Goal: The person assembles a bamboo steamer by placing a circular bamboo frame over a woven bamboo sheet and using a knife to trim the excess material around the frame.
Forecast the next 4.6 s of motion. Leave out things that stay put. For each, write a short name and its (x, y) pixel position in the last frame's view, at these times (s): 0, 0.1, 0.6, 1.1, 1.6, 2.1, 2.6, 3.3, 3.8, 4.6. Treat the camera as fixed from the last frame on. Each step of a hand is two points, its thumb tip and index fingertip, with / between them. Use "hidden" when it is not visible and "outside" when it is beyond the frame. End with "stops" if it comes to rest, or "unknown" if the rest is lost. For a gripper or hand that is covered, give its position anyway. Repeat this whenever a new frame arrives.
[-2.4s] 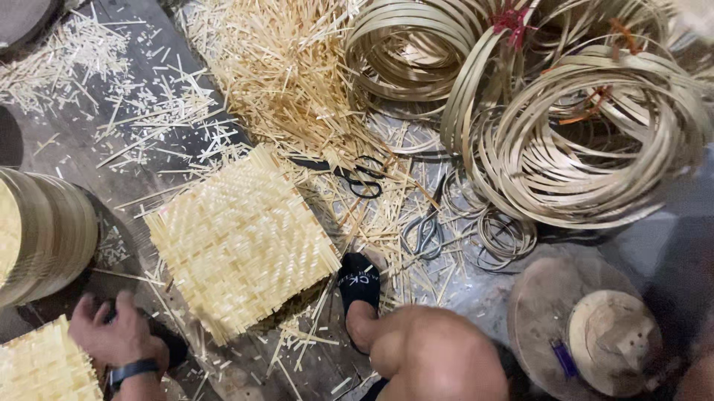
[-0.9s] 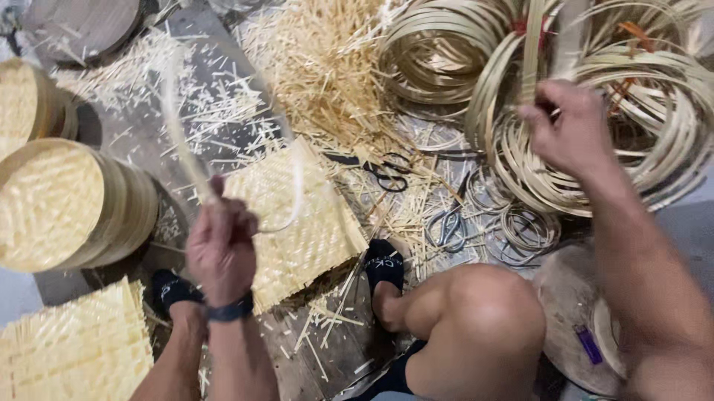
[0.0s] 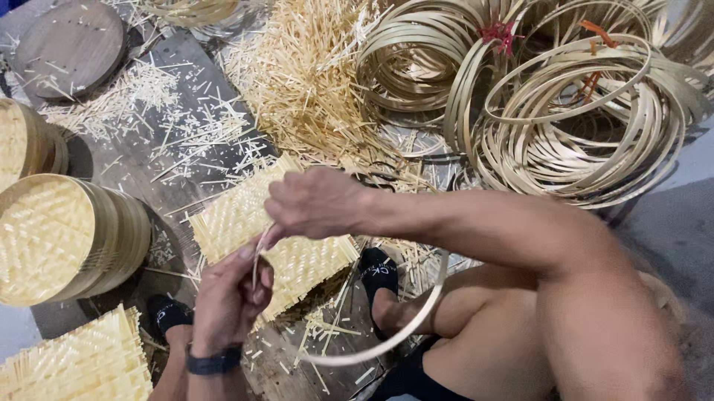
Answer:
thin bamboo hoop: (351, 278) (343, 287) (336, 293) (288, 218) (269, 195) (266, 196) (246, 192) (281, 223) (285, 223) (290, 224)
left hand: (243, 246)/(266, 242) (230, 238)/(260, 262) (222, 230)/(260, 263) (178, 232)/(198, 227) (162, 231)/(186, 229) (173, 242)/(191, 255) (172, 259)/(190, 259) (233, 266)/(227, 262) (240, 267)/(227, 263) (246, 270)/(242, 271)
right hand: (268, 246)/(298, 207) (259, 272)/(289, 234) (251, 269)/(276, 242) (332, 139)/(322, 160) (326, 132)/(315, 154) (326, 144)/(315, 135) (316, 163)/(309, 146) (321, 197)/(321, 190) (322, 195)/(325, 188) (328, 197)/(328, 195)

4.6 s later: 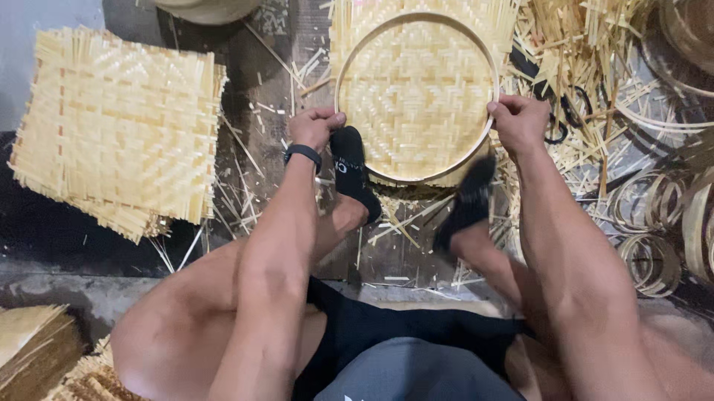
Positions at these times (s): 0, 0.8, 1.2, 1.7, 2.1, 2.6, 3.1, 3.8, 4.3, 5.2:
thin bamboo hoop: (416, 97) (417, 101) (419, 92) (414, 118) (414, 126) (408, 127) (404, 131) (390, 79) (381, 123) (391, 132)
woven bamboo sheet: (418, 91) (417, 84) (416, 77) (413, 113) (415, 122) (409, 124) (405, 130) (390, 79) (381, 123) (390, 125)
left hand: (342, 117)/(336, 113) (402, 18)/(402, 12) (408, 12)/(408, 2) (410, 30)/(396, 49) (416, 31)/(404, 50) (418, 31)/(401, 55) (354, 60)/(342, 78) (290, 98)/(289, 110) (315, 98)/(318, 116) (319, 95)/(322, 95)
right hand: (491, 105)/(491, 101) (367, 178)/(370, 137) (372, 159)/(376, 121) (436, 39)/(431, 39) (467, 59)/(460, 59) (469, 60)/(460, 85) (469, 63)/(464, 94) (663, 43)/(673, 47) (452, 137)/(457, 135) (481, 117)/(458, 128)

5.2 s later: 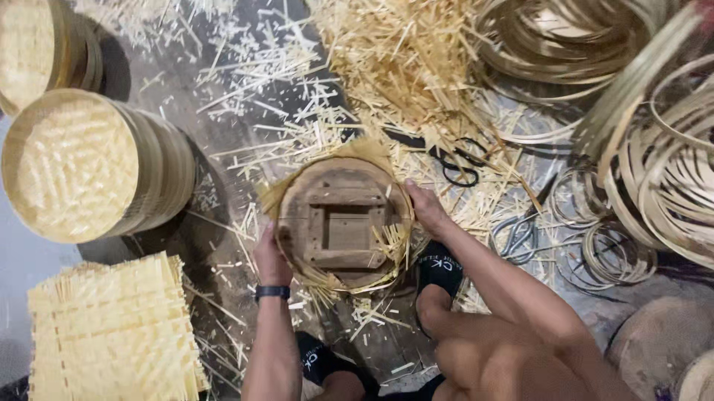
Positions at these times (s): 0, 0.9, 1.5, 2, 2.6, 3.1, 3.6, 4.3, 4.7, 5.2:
thin bamboo hoop: (344, 223) (328, 229) stops
woven bamboo sheet: (340, 217) (330, 229) (331, 230) (333, 233) (328, 234) (327, 236) (325, 235) (328, 234) (322, 236) (322, 231)
round wooden mold: (344, 223) (326, 230) (326, 230) (328, 230) (327, 229) (326, 234) (325, 232) (331, 233) (325, 235) (325, 230)
large black scissors: (440, 151) (432, 187) (393, 189) (382, 181) (368, 180) (371, 180) (384, 179) (369, 180) (383, 185) (386, 179)
left hand: (269, 226)/(274, 222) (363, 218)/(320, 201) (366, 229)/(328, 199) (364, 245)/(341, 201) (355, 262)/(354, 213) (366, 231)/(322, 212) (359, 254)/(332, 215) (344, 267)/(345, 230) (377, 234)/(323, 213) (368, 250)/(332, 210)
right hand: (404, 182)/(394, 196) (442, 217)/(461, 210) (410, 206)/(430, 196) (396, 197)/(422, 185) (404, 194)/(414, 181) (401, 192)/(410, 180) (403, 193)/(412, 183) (388, 190)/(406, 174) (399, 200)/(422, 184) (399, 197)/(416, 177)

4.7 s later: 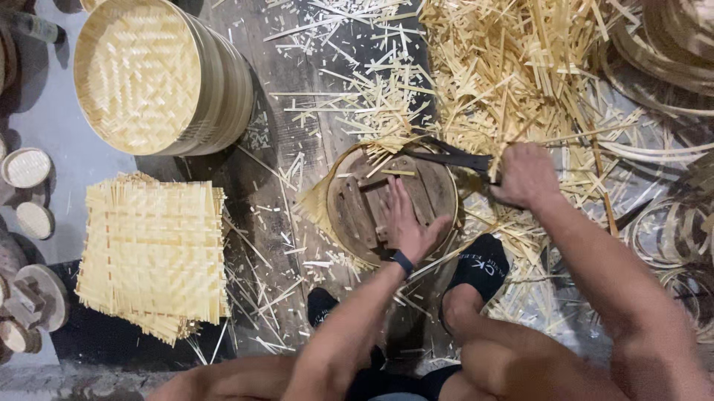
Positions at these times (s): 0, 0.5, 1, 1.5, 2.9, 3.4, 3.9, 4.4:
thin bamboo hoop: (392, 202) (393, 197) (397, 202) (391, 203) (399, 205) (399, 206) stops
round wooden mold: (392, 202) (393, 197) (396, 203) (391, 203) (398, 205) (399, 206) stops
large black scissors: (469, 162) (475, 156) (452, 152) (447, 155) (459, 150) (523, 124) (527, 139) (527, 139)
left hand: (448, 216)/(395, 179) (433, 229)/(406, 178) (418, 248)/(417, 194) (445, 209)/(392, 180) (413, 261)/(419, 207) (414, 248)/(419, 218) (422, 150)/(410, 154) (376, 142)/(369, 153)
right hand: (482, 183)/(515, 171) (483, 180)/(512, 162) (477, 183)/(509, 158) (466, 178)/(486, 153) (485, 168)/(504, 153) (530, 167)/(559, 160) (459, 199)/(460, 203) (456, 209)/(465, 208)

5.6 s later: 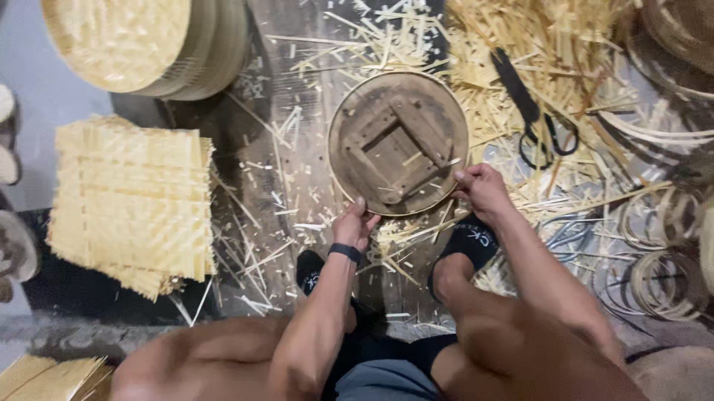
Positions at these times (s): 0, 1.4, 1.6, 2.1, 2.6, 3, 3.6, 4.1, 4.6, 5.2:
thin bamboo hoop: (398, 143) (312, 99) (359, 129) (387, 139) outside outside (103, 13) stops
woven bamboo sheet: (398, 143) (312, 100) (359, 130) (387, 139) outside outside (103, 13) stops
round wooden mold: (398, 143) (440, 153) (424, 149) (407, 142) (389, 134) (389, 134) (389, 134) (389, 134) hidden hidden
woven bamboo sheet: (132, 202) (132, 202) (132, 202) (132, 202) (132, 202) (132, 202) (132, 202) outside (411, 137) (406, 134)
left hand: (364, 201)/(363, 201) (203, 97)/(234, 131) (256, 93)/(271, 127) (460, 201)/(448, 163) (234, 84)/(242, 80) (159, 75)/(155, 48) (223, 162)/(143, 136) (44, 177)/(7, 169) (411, 243)/(413, 208) (331, 154)/(321, 156)
right hand: (458, 174)/(461, 176) (463, 177)/(449, 164) (448, 198)/(434, 182) (455, 213)/(454, 206) (458, 206)/(451, 202) (457, 201)/(448, 196) (459, 202)/(451, 197) (462, 199)/(453, 194) (479, 163)/(480, 160) (396, 182)/(398, 143)

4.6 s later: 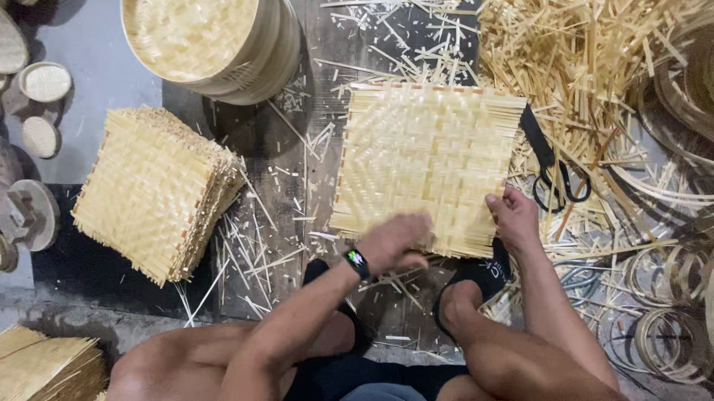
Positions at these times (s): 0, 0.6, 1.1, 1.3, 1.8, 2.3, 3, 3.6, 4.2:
woven bamboo sheet: (427, 167) (425, 163) (429, 157) (422, 163) (406, 162) (433, 173) stops
thin bamboo hoop: hidden hidden hidden hidden outside outside (469, 306) (473, 311) (432, 185)
left hand: (420, 262)/(426, 230) (353, 173)/(344, 174) (365, 175)/(356, 172) (356, 173)/(342, 172) (352, 171)/(337, 166) (407, 151)/(377, 119) (372, 186)/(417, 230) (371, 159)/(391, 219) (311, 117)/(336, 142)
right hand: (487, 198)/(487, 196) (415, 202)/(420, 168) (417, 202)/(423, 165) (417, 200)/(424, 165) outside outside (418, 218)/(469, 196) (400, 206)/(442, 194) (592, 135)/(572, 100)

